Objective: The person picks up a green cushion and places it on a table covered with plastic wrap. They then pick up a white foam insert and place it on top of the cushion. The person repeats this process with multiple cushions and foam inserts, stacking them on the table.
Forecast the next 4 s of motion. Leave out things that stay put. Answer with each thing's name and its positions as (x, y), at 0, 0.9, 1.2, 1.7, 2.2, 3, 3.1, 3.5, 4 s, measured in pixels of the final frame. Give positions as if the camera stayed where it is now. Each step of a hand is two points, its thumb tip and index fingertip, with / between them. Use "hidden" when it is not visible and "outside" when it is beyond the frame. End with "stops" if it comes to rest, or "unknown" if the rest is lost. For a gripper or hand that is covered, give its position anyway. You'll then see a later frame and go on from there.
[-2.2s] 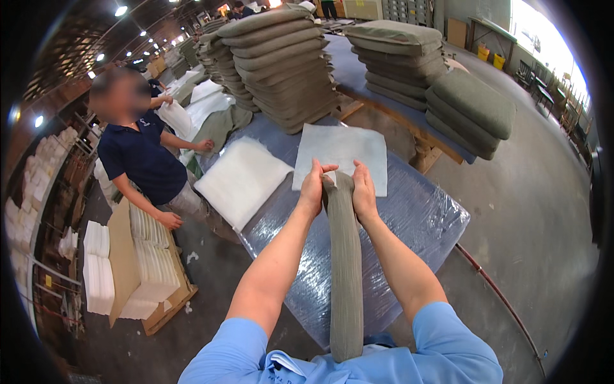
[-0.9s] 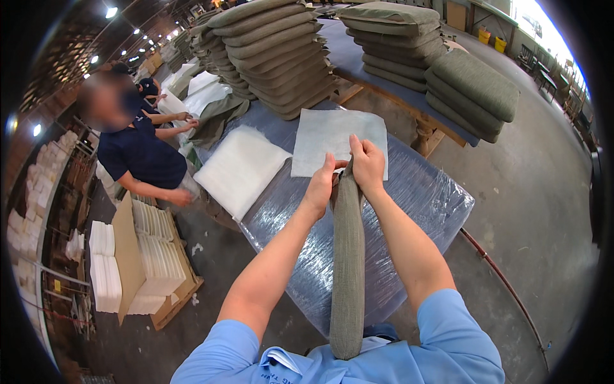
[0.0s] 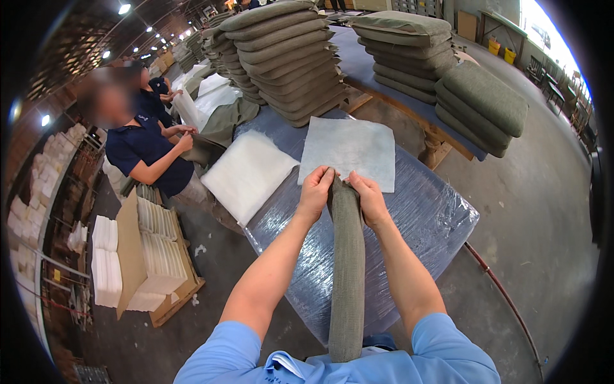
green cushion: (347, 264) (344, 270) (328, 280) (324, 281) (321, 259) (359, 280) (350, 282) (332, 263) (349, 252)
left hand: (332, 170)/(338, 175) (316, 190)/(317, 203) (285, 212)/(294, 223) (276, 221)/(283, 221) (241, 210)/(251, 212) (282, 309)/(299, 304) (274, 299)/(286, 292) (298, 324)/(276, 288) (328, 348)/(305, 310)
right hand: (353, 172)/(342, 186) (321, 169)/(321, 177) (292, 192)/(295, 200) (282, 202)/(286, 199) (367, 348)/(373, 313) (412, 310)/(408, 306) (403, 322)/(393, 323) (351, 340)/(356, 329) (323, 277)/(348, 242)

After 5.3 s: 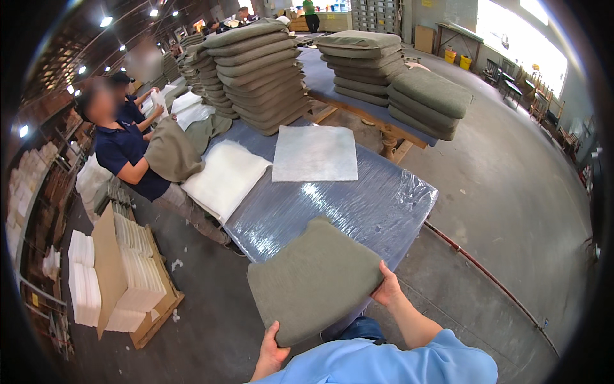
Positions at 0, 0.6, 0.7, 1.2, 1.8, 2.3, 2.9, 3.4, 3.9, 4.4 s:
green cushion: (315, 281) (365, 247) (391, 215) (445, 63) (423, 86) stops
left hand: (278, 321)/(278, 314) (303, 314)/(301, 301) (299, 303)/(293, 292) (318, 274)/(310, 269) (328, 270)/(318, 267) (325, 319)/(315, 313) outside (195, 352)/(195, 347) (151, 334)/(153, 331) (108, 319)/(110, 318)
right hand: (381, 259)/(368, 261) (420, 254)/(411, 245) (445, 231)/(436, 221) (454, 75)/(445, 79) (367, 267)/(364, 257) (344, 244)/(347, 231) (309, 321)/(313, 288) (302, 317)/(311, 292) (202, 298)/(212, 293) (179, 310)/(183, 310)

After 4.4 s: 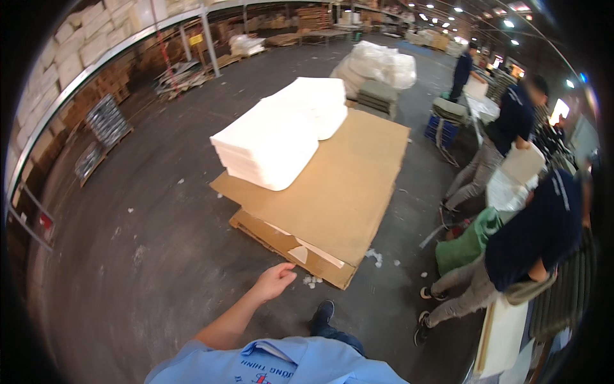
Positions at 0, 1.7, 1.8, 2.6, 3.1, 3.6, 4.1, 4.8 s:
stack of white foam inserts: (261, 134) (263, 118) (263, 121) (332, 371) outside outside outside outside
left hand: (295, 275)/(293, 266) (219, 119)/(222, 121) (217, 123)/(221, 125) (320, 292)/(325, 294) outside outside outside outside
right hand: (365, 356)/(366, 358) (284, 118)/(287, 125) (285, 120)/(288, 127) outside outside outside unknown

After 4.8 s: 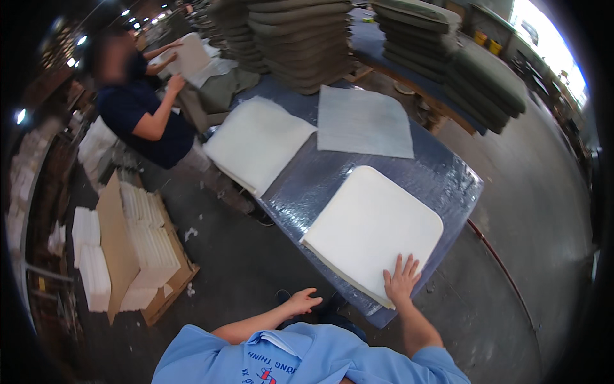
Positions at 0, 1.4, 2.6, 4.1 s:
left hand: (324, 299)/(316, 288) (194, 308)/(197, 308) (131, 235)/(134, 234) (119, 127)/(121, 128)
right hand: (387, 268)/(403, 250) (343, 268)/(358, 252) (204, 229)/(210, 230) (146, 117)/(150, 114)

